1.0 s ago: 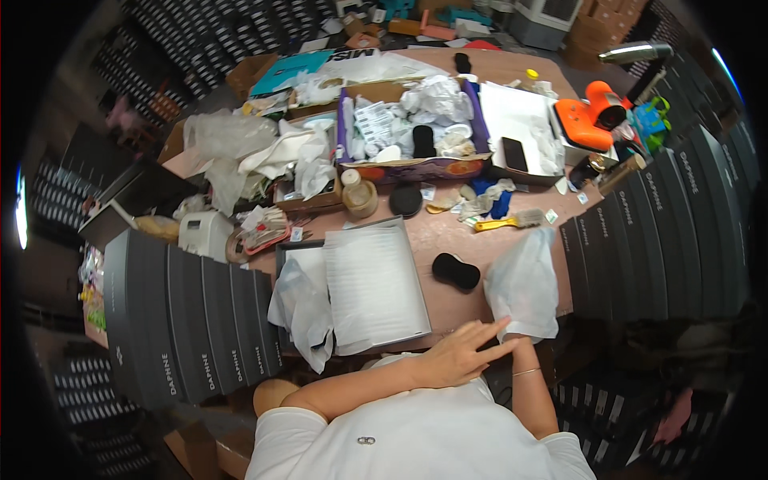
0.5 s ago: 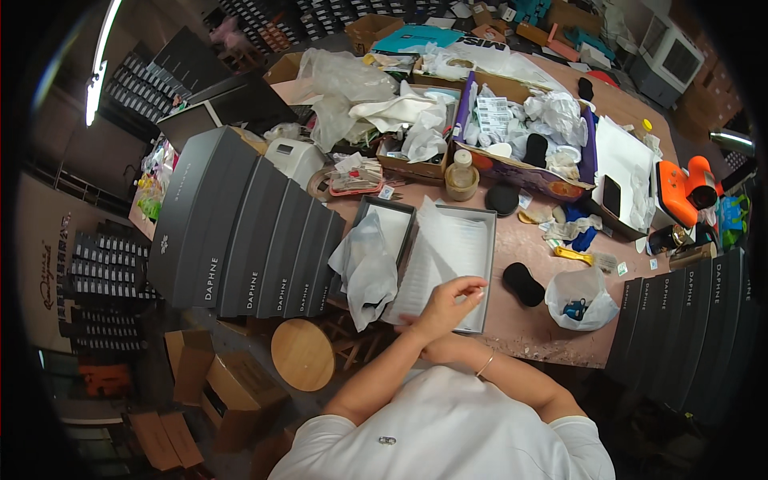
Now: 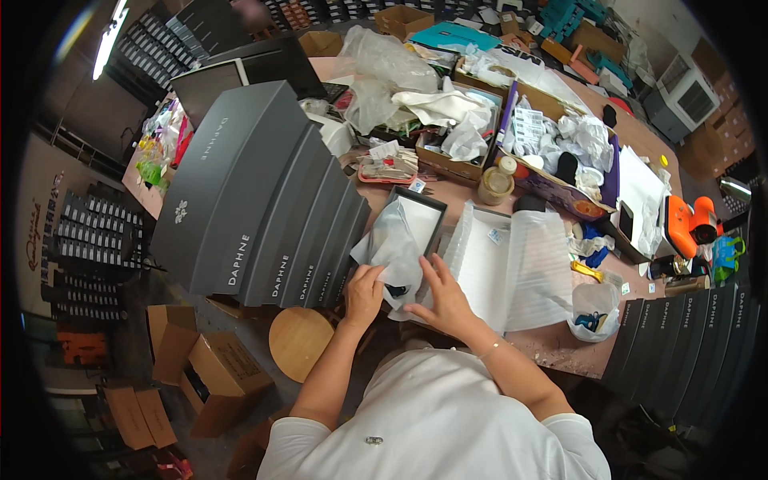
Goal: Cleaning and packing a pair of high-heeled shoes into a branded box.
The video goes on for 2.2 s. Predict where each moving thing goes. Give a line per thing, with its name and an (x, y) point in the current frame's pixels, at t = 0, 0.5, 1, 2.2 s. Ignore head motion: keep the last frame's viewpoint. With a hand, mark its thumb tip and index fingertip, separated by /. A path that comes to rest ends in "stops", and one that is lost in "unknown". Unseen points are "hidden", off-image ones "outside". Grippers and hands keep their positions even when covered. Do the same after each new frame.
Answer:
shoe in white dust bag: (391, 254) (394, 263) (509, 282) (588, 309)
white wrapping sheet: (536, 271) (536, 271) (536, 271) (408, 260)
left hand: (379, 280)/(380, 270) (357, 284)/(382, 286) (466, 326)/(458, 280) (486, 258)/(481, 260)
right hand: (416, 304)/(428, 261) (390, 281)/(376, 274) (523, 290)/(491, 277) (572, 332)/(567, 304)

